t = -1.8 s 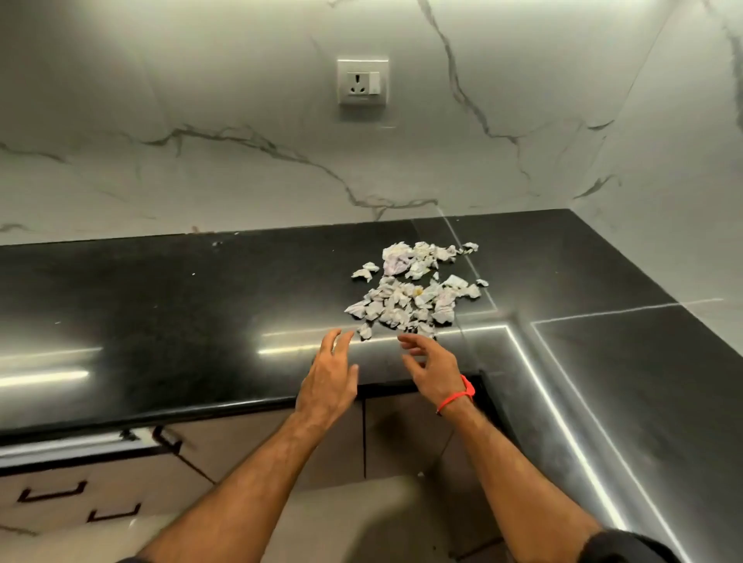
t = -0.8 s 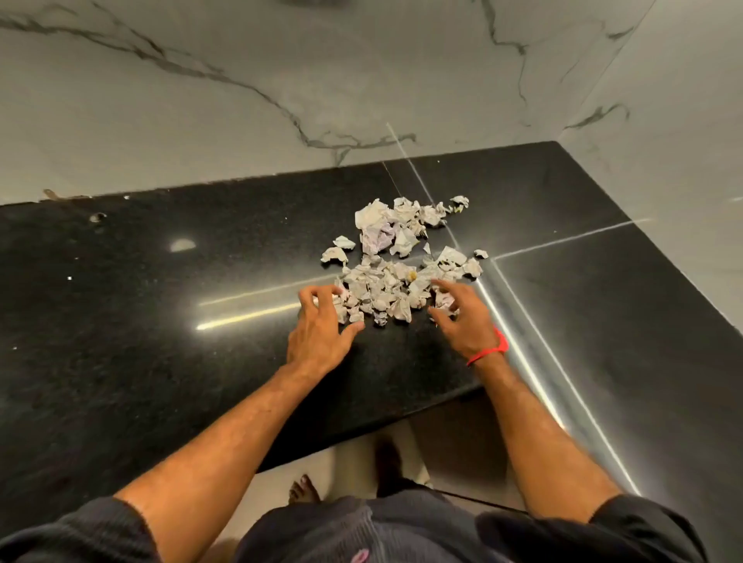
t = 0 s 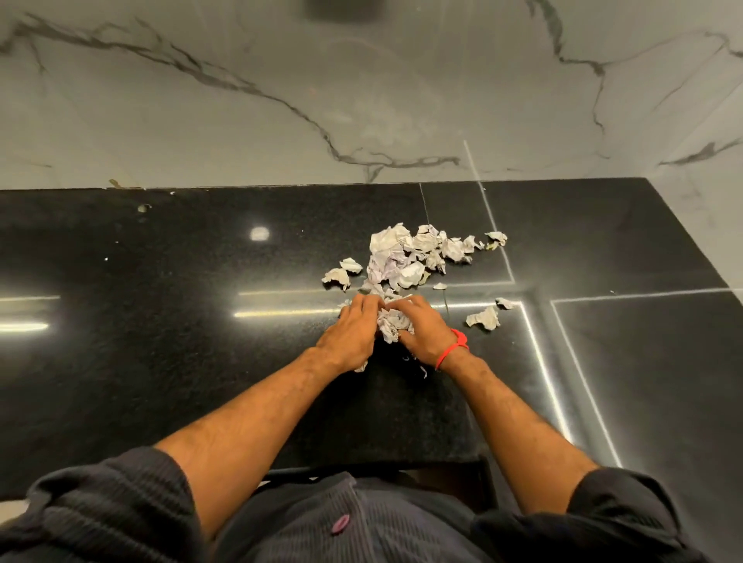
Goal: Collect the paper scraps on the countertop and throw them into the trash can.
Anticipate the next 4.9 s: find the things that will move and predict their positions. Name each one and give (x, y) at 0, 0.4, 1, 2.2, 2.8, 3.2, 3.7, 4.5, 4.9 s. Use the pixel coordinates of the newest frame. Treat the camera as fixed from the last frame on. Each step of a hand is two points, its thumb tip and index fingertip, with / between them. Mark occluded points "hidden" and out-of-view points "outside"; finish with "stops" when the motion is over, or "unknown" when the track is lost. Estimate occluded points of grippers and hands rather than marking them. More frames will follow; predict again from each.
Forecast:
bunch of torn paper scraps: (392, 322) (360, 290) (203, 388) outside outside outside outside hidden hidden
left hand: (367, 334)/(383, 305) (340, 305)/(348, 276) (167, 445)/(151, 406) outside outside outside outside (313, 433)/(315, 389) (378, 361)/(382, 333)
right hand: (400, 332)/(387, 305) (357, 295)/(348, 278) (168, 433)/(153, 419) outside outside outside outside (348, 405)/(340, 395) (402, 364)/(391, 353)

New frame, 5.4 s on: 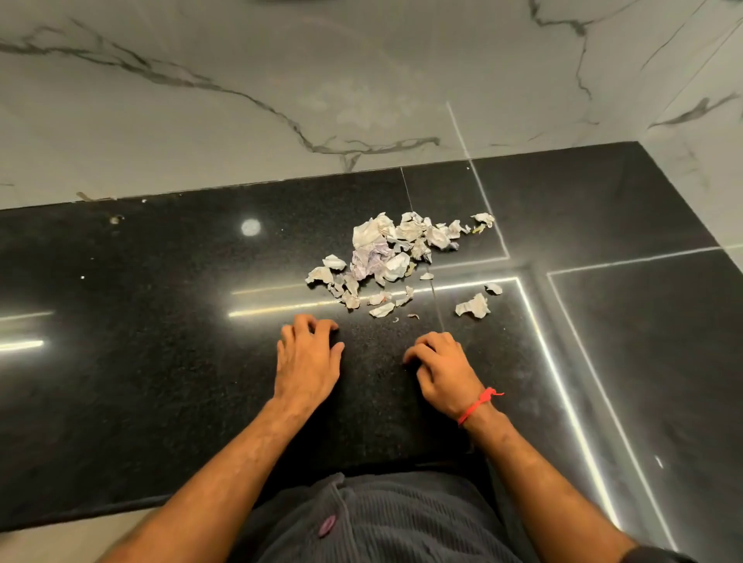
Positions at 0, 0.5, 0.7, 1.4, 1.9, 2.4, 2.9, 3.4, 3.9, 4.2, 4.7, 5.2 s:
bunch of white and lilac paper scraps: (384, 248) (384, 248) (384, 248) (380, 254) (349, 284) (358, 293) (345, 276) (234, 334) outside outside outside outside
left hand: (339, 344)/(332, 325) (319, 326)/(308, 308) (349, 317)/(349, 296) (342, 284)/(319, 264) (335, 288)/(325, 268) (356, 312)/(350, 268) (346, 290)/(341, 261) (236, 362)/(213, 328) outside outside outside outside
right hand: (422, 364)/(404, 355) (479, 309)/(497, 293) (424, 306)/(430, 294) (424, 227)/(434, 211) (359, 281)/(365, 258) (363, 314)/(357, 269) (360, 282)/(350, 264) (245, 348)/(229, 330) outside outside outside outside

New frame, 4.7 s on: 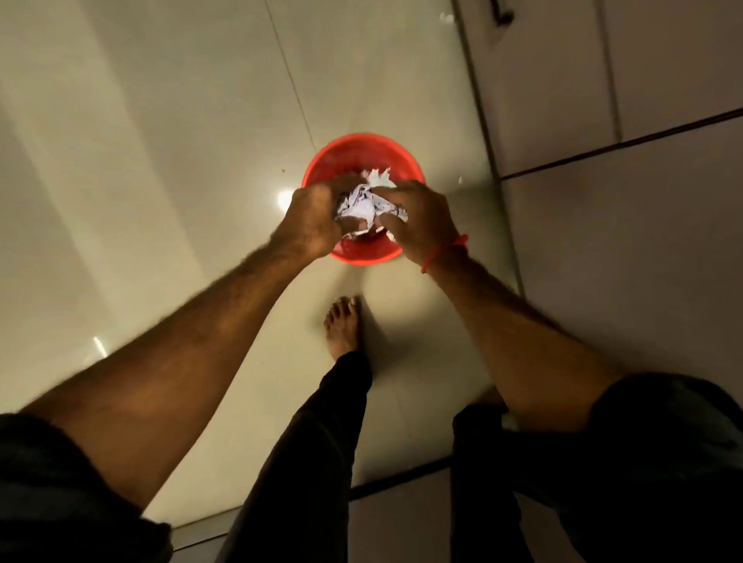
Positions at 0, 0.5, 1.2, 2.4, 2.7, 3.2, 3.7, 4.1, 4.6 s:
left hand: (362, 227)/(359, 181) (360, 239)/(350, 183) (621, 274)/(734, 118) unknown
right hand: (385, 224)/(378, 198) (406, 220)/(396, 196) outside unknown

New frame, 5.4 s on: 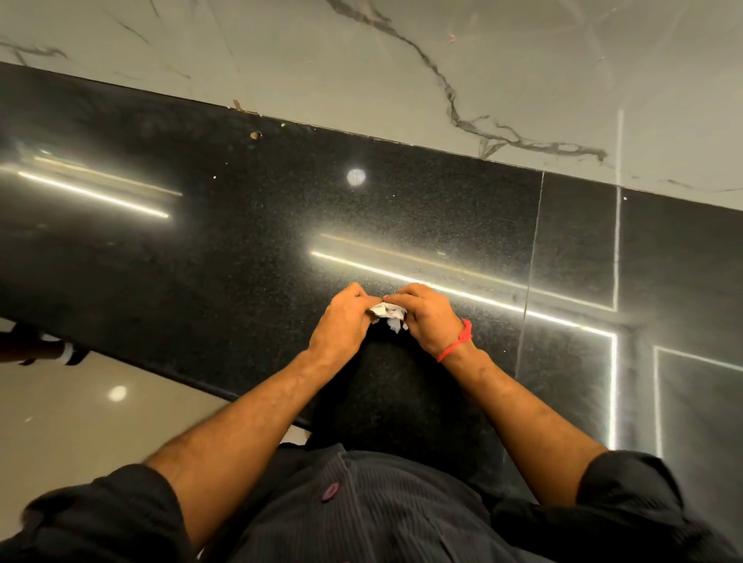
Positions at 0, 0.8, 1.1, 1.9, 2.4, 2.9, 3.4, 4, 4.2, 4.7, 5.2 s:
bunch of white paper scraps: (390, 315) (220, 339) (104, 420) (197, 466) (204, 464) stops
left hand: (373, 311)/(385, 307) (206, 348)/(210, 335) (77, 448)/(85, 434) (243, 517)/(233, 518) (249, 514)/(237, 511) (138, 498)/(122, 480) (104, 471)/(86, 448) (258, 361)/(261, 331) (317, 351)/(324, 323) (395, 322)/(397, 303) (415, 332)/(408, 296)
right hand: (402, 308)/(386, 299) (236, 331)/(212, 330) (106, 414)/(81, 421) (181, 481)/(173, 471) (185, 477)/(179, 463) (137, 477)/(134, 467) (93, 443)/(93, 432) (287, 334)/(287, 321) (376, 316)/(372, 305) (446, 323)/(436, 309) (451, 310)/(436, 300)

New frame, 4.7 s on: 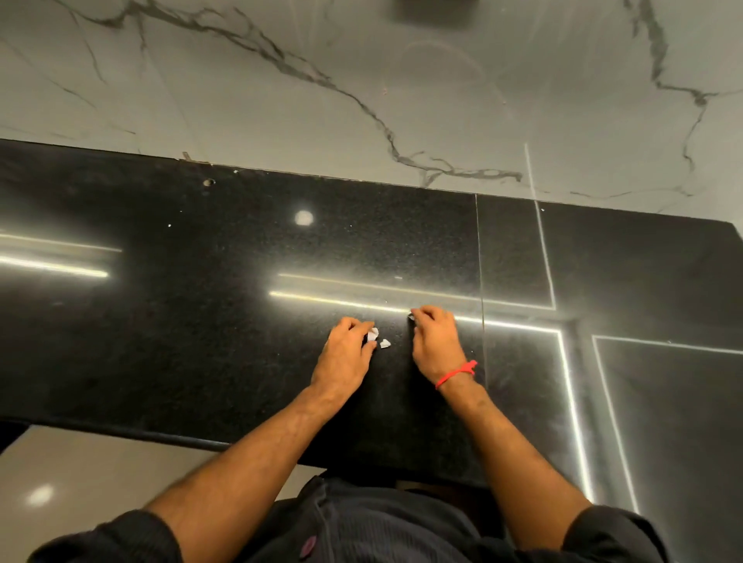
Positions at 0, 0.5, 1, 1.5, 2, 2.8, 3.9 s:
left hand: (370, 340)/(370, 323) (390, 347)/(378, 314) (388, 335)/(388, 337) (349, 335)/(351, 334) (300, 349)/(303, 348) (85, 530)/(86, 525) outside
right hand: (417, 334)/(406, 323) (420, 322)/(405, 314) (426, 325)/(416, 314) (412, 335)/(403, 333) (359, 331)/(352, 328) (87, 512)/(71, 513) (167, 553)/(159, 550)

